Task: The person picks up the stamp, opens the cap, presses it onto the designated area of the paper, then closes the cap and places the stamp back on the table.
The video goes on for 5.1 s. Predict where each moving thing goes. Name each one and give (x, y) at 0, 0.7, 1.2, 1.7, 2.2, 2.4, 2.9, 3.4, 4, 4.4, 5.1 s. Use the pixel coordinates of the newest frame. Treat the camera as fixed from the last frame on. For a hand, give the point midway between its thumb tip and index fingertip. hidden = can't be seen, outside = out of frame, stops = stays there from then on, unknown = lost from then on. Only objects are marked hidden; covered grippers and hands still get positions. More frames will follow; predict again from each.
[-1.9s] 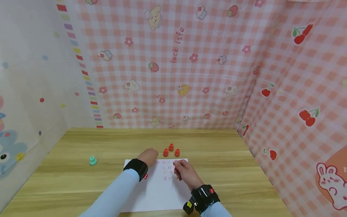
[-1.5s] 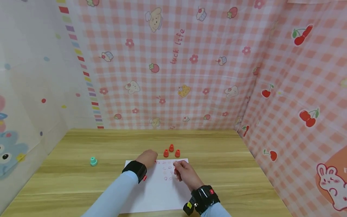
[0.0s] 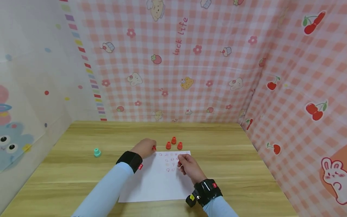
red stamp: (154, 148) (156, 157) (168, 158) (171, 158) (172, 157) (172, 156) (173, 156) (170, 156) (155, 151) (138, 147) (118, 145)
red stamp cap: (179, 165) (177, 164) (178, 164) (178, 164) (177, 163) (177, 163) (177, 163) (175, 157) hidden hidden hidden
left hand: (155, 148) (158, 155) (170, 157) (173, 157) (174, 156) (174, 155) (175, 156) (172, 154) (156, 148) (142, 145) (122, 145)
right hand: (177, 154) (176, 155) (175, 154) (175, 154) (175, 152) (174, 152) (174, 153) (175, 153) (175, 157) (175, 161) (178, 164)

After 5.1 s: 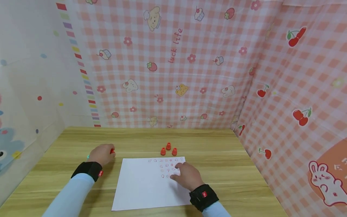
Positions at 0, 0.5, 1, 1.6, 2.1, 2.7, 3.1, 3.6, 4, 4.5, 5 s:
red stamp: (112, 151) (106, 152) hidden hidden (103, 156) stops
left hand: (116, 151) (107, 153) (108, 150) (117, 145) (133, 146) (150, 147) (159, 148) (164, 148) stops

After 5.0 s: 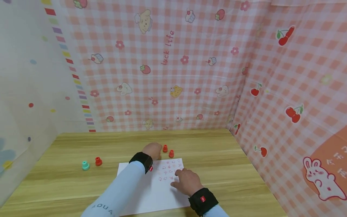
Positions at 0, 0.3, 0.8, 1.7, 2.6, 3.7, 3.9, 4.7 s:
orange-red stamp: (158, 154) (157, 153) (152, 152) (147, 157) (150, 166) (162, 172) stops
left hand: (160, 152) (157, 150) (152, 151) (148, 157) (152, 164) (165, 170) stops
right hand: (173, 177) (172, 177) (170, 176) (170, 174) (168, 168) (164, 166) stops

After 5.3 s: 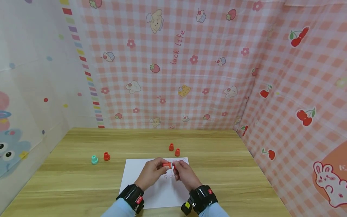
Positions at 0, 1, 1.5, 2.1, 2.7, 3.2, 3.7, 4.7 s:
orange-red stamp: (168, 165) (152, 156) (145, 153) (145, 155) (148, 157) (148, 159) (151, 160) hidden
left hand: (169, 163) (155, 155) (148, 153) (148, 155) (149, 156) stops

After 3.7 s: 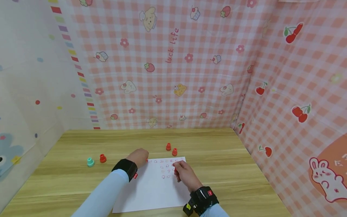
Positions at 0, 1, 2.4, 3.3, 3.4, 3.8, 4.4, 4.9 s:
orange-red stamp: (147, 161) hidden hidden hidden hidden hidden (145, 155) (145, 154)

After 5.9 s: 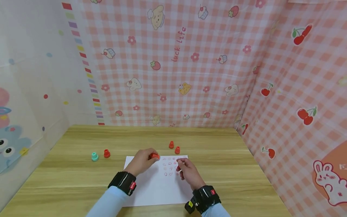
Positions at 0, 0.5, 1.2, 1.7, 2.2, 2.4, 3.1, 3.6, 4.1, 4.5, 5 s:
orange-red stamp: (156, 156) (163, 160) (169, 163) (171, 164) (172, 163) (172, 164) (171, 165) (170, 165) (163, 163) (151, 161) (132, 160)
left hand: (159, 156) (166, 159) (170, 162) (172, 162) (174, 162) (174, 163) (174, 164) (172, 164) (165, 162) (154, 161) (136, 159)
right hand: (177, 158) (177, 159) (173, 160) (174, 160) (174, 160) (174, 160) (174, 161) (172, 161) (174, 164) (180, 170) (179, 173)

